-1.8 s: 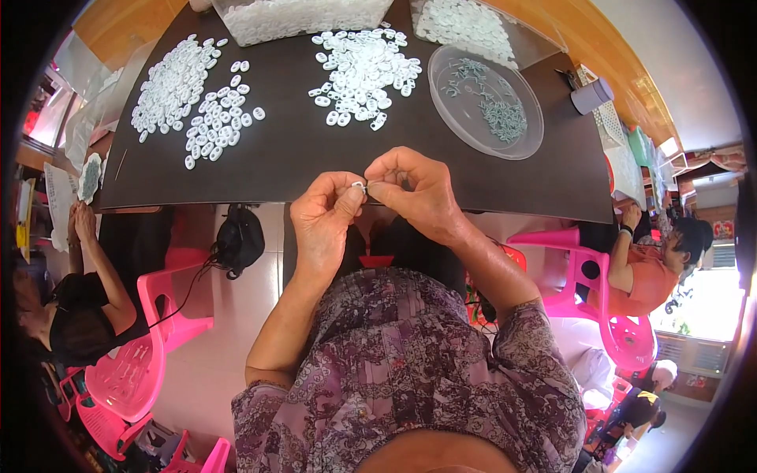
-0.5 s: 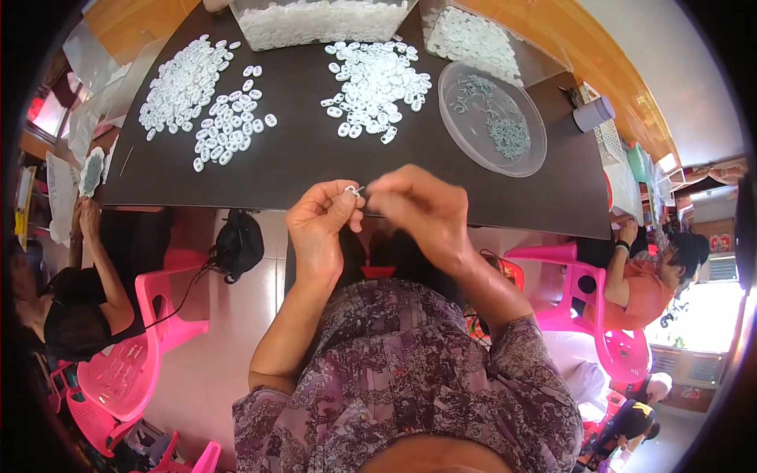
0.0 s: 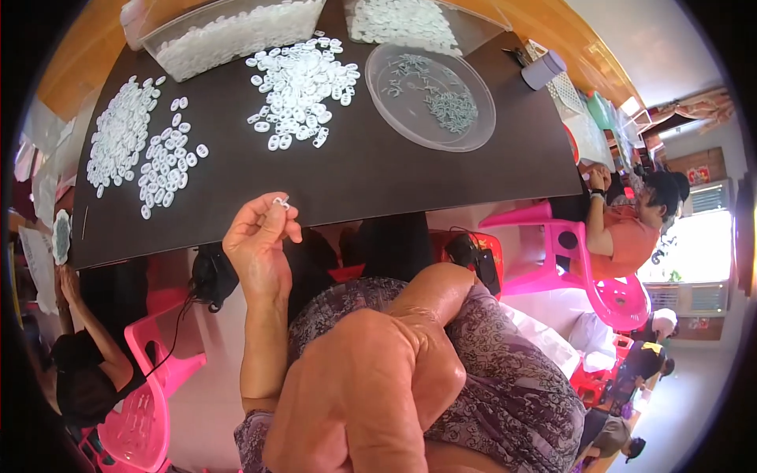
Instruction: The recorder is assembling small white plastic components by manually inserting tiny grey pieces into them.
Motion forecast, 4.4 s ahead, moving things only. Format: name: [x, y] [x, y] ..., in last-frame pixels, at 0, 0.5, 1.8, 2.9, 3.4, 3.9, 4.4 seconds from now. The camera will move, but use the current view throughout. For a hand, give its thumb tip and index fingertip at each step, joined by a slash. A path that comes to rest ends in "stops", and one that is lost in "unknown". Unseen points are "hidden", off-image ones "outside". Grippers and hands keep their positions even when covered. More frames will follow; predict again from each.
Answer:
white plastic two-hole insert: [280, 203] [261, 200] [273, 186] [287, 192] [293, 193] [295, 197] [295, 199]
tiny grey spring piece: [286, 201] [267, 195] [281, 182] [294, 187] [302, 189] [302, 194] [302, 196]
white oval plastic shell: [273, 143] [273, 143] [292, 184] [308, 182] [311, 183] [309, 186] [306, 188]
left hand: [278, 202]/[281, 196] [256, 199]/[261, 194] [268, 186]/[272, 182] [281, 190]/[284, 185] [291, 195]/[291, 185] [295, 200]/[294, 188] [296, 201]/[294, 191]
right hand: outside [298, 137]/[287, 131] [300, 182]/[297, 173] [314, 183]/[310, 176] [319, 180]/[312, 174] [316, 185]/[311, 175] [317, 187]/[312, 180]

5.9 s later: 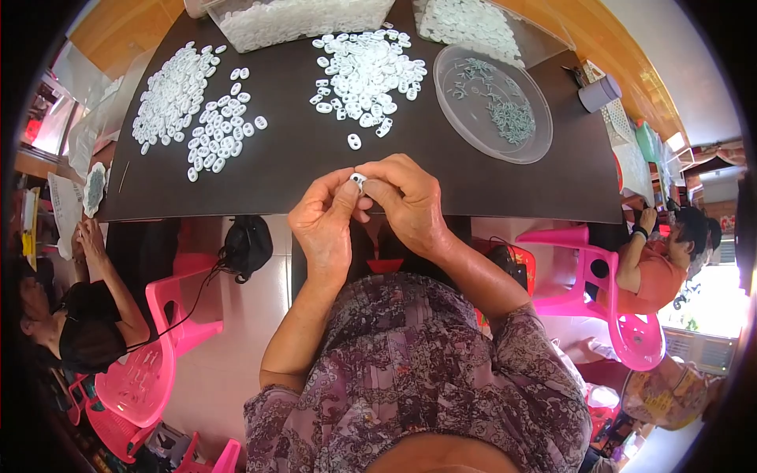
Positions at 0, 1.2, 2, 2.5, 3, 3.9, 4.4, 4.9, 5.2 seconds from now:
white plastic two-hole insert: [357, 186] [358, 188] [354, 193] [353, 197] [355, 196] [348, 203] [342, 194] [348, 212] [343, 203]
white oval plastic shell: [358, 180] [358, 181] [351, 186] [350, 190] [352, 191] [347, 198] [342, 191] [349, 206] [343, 200]
left hand: [352, 182]/[353, 171] [350, 185]/[351, 170] [341, 190]/[342, 176] [340, 196]/[339, 182] [342, 198]/[341, 184] [335, 204]/[335, 191] [329, 197]/[333, 190] [333, 211]/[335, 201] [329, 204]/[335, 198]
right hand: [369, 184]/[363, 172] [366, 194]/[366, 170] [355, 200]/[358, 173] [354, 201]/[357, 177] [355, 202]/[359, 181] [345, 202]/[354, 187] [339, 196]/[349, 183] [341, 216]/[353, 195] [341, 202]/[351, 189]

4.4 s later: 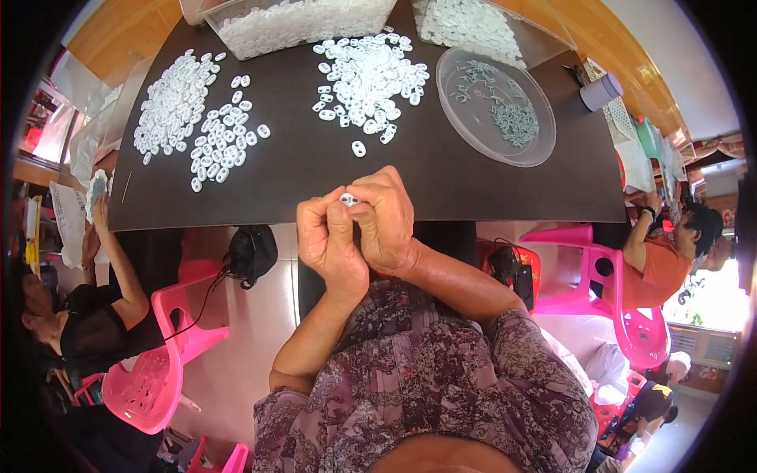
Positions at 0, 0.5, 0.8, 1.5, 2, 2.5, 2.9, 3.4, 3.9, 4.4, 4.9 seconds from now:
white plastic two-hole insert: [349, 202] [356, 221] [350, 212] [341, 214] [340, 220] [343, 233] [342, 233] [343, 224] hidden hidden hidden
white oval plastic shell: [349, 199] [356, 215] [350, 208] [339, 206] [339, 213] [342, 229] [341, 228] [343, 222] [381, 180] [382, 112] hidden
left hand: [336, 205]/[339, 198] [340, 220]/[342, 210] [336, 213]/[341, 206] [318, 208]/[326, 198] [327, 224]/[324, 206] [335, 240]/[331, 217] [328, 237]/[327, 220] [329, 225]/[335, 220] [315, 157]/[317, 141] [310, 114]/[320, 107] [316, 118]/[316, 115]
right hand: [346, 204]/[355, 191] [349, 225]/[360, 203] [348, 211]/[358, 197] [337, 224]/[343, 190] [341, 226]/[348, 199] [346, 238]/[347, 213] [343, 238]/[344, 215] [348, 229]/[346, 213] [382, 185]/[381, 173] [393, 119]/[388, 103] outside

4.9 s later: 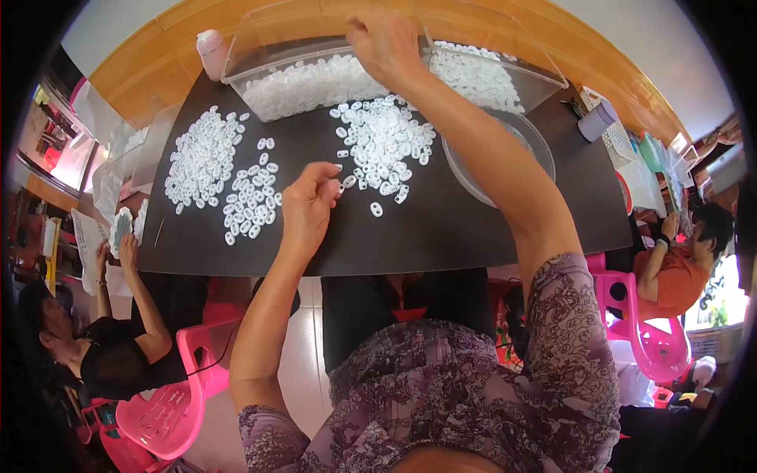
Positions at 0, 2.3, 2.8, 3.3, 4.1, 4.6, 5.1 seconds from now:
white plastic two-hole insert: [339, 189] [378, 232] [381, 231] [380, 232] [379, 232] [386, 248] [390, 264]
tiny grey spring piece: hidden hidden hidden hidden hidden [405, 239] [398, 264]
left hand: [336, 183]/[336, 179] [380, 231]/[379, 226] [381, 230]/[379, 225] unknown
right hand: [353, 34]/[357, 28] [450, 151]/[452, 150] [463, 149]/[463, 147] [447, 151]/[446, 148] [473, 148]/[473, 145] [416, 241]/[414, 234] [405, 263]/[404, 252]

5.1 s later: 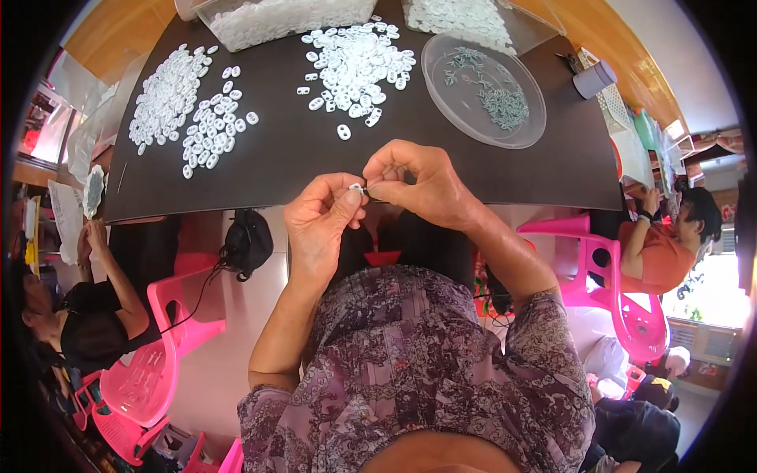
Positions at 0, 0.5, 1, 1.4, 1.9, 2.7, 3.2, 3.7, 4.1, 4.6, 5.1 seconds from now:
white plastic two-hole insert: [356, 189] [353, 192] [345, 187] [343, 186] [340, 182] [334, 179] [336, 178] [333, 171] [329, 170] [326, 171] [320, 166]
tiny grey spring piece: [365, 189] [360, 191] [351, 186] [348, 185] [346, 183] [341, 178] [341, 173] [341, 168] [338, 167] [334, 168] [328, 162]
white oval plastic shell: [343, 131] [343, 131] [343, 131] [343, 131] [343, 131] [343, 131] [343, 131] [343, 131] [343, 131] [344, 140] [349, 163]
left hand: [358, 190]/[360, 182] [356, 193]/[358, 187] [346, 189]/[350, 182] [345, 190]/[346, 180] [338, 185]/[341, 175] [333, 180]/[336, 171] [337, 180]/[340, 172] [330, 172]/[332, 163] [328, 171]/[330, 163] [322, 171]/[327, 162] [317, 166]/[321, 159]
right hand: [374, 188]/[373, 176] [368, 188]/[369, 179] [359, 184]/[359, 171] [357, 181]/[357, 172] [356, 180]/[354, 176] [355, 174]/[349, 173] [350, 173]/[350, 172] [384, 132]/[381, 124] [381, 132]/[377, 128] [352, 140]/[352, 135] [357, 166]/[354, 157]

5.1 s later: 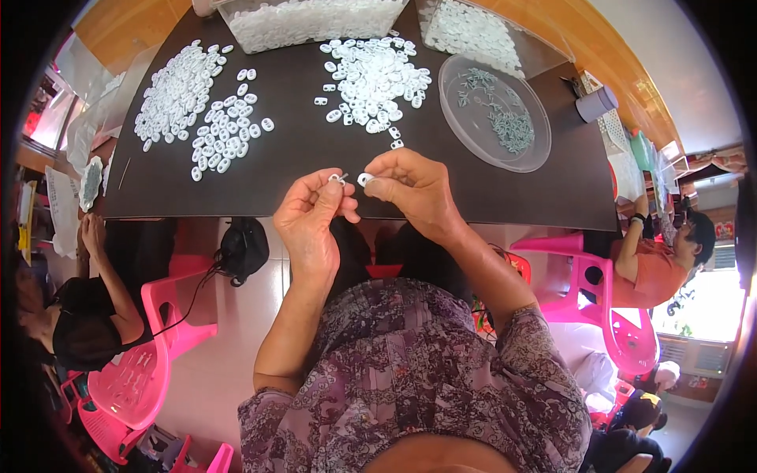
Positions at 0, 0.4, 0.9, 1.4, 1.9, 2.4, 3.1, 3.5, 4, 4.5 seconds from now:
white plastic two-hole insert: [336, 180] [346, 182] [348, 185] [349, 188] [349, 188] [351, 191] [352, 192] [354, 192] [359, 195] [365, 197]
tiny grey spring piece: [344, 176] [355, 179] [356, 181] [357, 183] [357, 184] [361, 189] [359, 191] hidden hidden hidden
left hand: [334, 180]/[337, 173] [343, 184]/[346, 175] [364, 191]/[351, 176] [364, 192]/[351, 180] [344, 188]/[346, 179] [349, 192]/[351, 183] [349, 193]/[352, 185] [354, 195]/[354, 183] unknown

